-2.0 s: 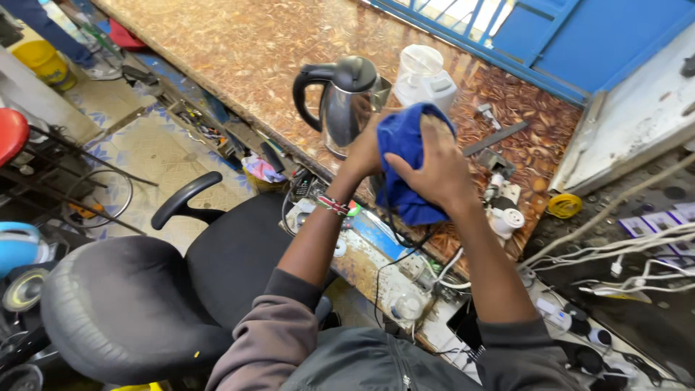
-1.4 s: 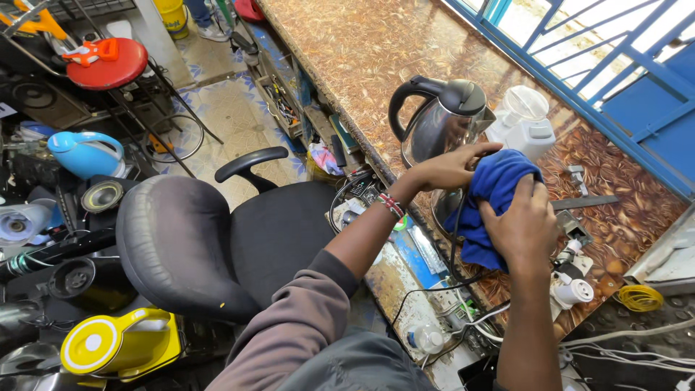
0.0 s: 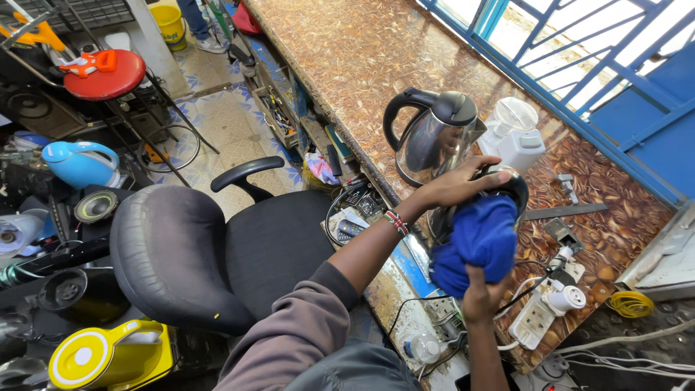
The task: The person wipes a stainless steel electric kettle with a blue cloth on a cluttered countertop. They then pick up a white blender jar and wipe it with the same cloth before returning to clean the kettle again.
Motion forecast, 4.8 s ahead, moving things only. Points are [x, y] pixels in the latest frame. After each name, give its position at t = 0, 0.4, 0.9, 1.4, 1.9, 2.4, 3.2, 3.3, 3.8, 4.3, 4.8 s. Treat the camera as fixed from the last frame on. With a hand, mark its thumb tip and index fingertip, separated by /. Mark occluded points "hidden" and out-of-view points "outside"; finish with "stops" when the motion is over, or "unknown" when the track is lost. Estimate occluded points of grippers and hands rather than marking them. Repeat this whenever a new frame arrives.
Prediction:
blue cloth: [478, 241] [466, 247] [500, 265] [593, 290] [494, 216] [473, 224] [484, 215] [488, 210] [484, 210] [479, 214] [465, 232]
steel kettle with black handle and orange lid button: [478, 204] [491, 204] [491, 207] [488, 212] [475, 193] [476, 187] [476, 184] [478, 181] [474, 186] stops
left hand: [506, 181]/[502, 165] [521, 188]/[502, 169] [484, 243]/[478, 206] [467, 246]/[467, 233] [458, 198]/[449, 208] [455, 192]/[439, 211] stops
right hand: [468, 266]/[507, 248] [480, 255]/[483, 246] [513, 281]/[541, 265] [669, 313]/[645, 274] [477, 222]/[525, 211] [453, 222]/[514, 230] [492, 200]/[536, 199] [510, 183]/[544, 187] [476, 212]/[524, 212] [449, 213]/[505, 217] [434, 245]/[496, 240]

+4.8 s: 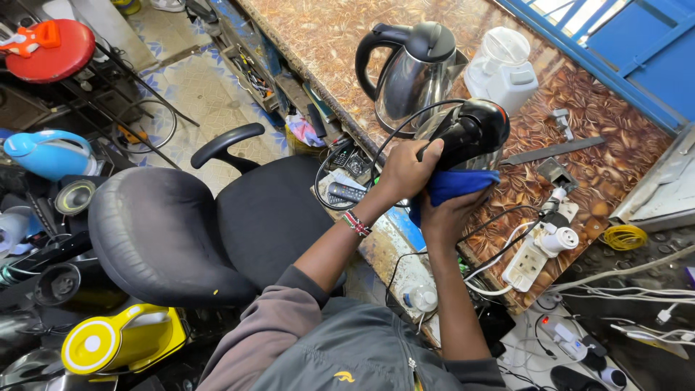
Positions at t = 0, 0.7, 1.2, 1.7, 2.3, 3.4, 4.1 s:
blue cloth: [456, 185] [487, 160] [488, 167] [474, 181] [459, 199] [416, 223] [458, 239]
steel kettle with black handle and orange lid button: [465, 139] [463, 136] [466, 136] [464, 134] [457, 142] [482, 171] [475, 169]
left hand: [444, 147]/[431, 170] [444, 146]/[431, 170] [443, 146]/[430, 170] [444, 149]/[427, 173] [449, 167]/[437, 191] [417, 227]/[419, 212] [448, 270]/[446, 251]
right hand: [426, 201]/[489, 191] [522, 110]/[500, 117] [521, 108]/[503, 121] [517, 153]/[499, 153] [459, 192]/[449, 181] [469, 266]/[474, 231] [475, 231]/[498, 201]

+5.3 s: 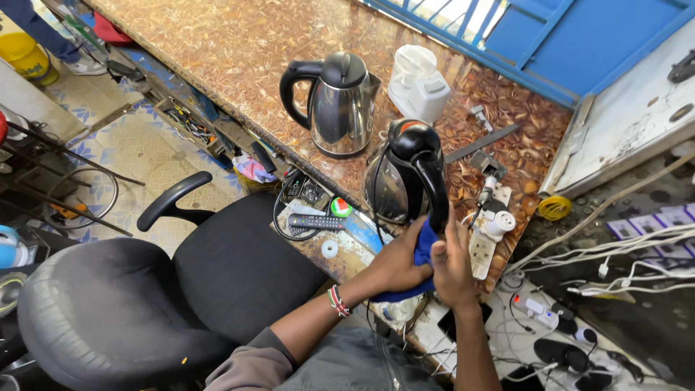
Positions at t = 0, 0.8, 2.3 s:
blue cloth: [421, 255] [498, 260] [464, 206]
left hand: [435, 271]/[432, 221] [413, 220]/[418, 180] [435, 188]/[424, 141]
right hand: [438, 252]/[451, 210] [523, 255]/[541, 235] [462, 217]/[497, 192]

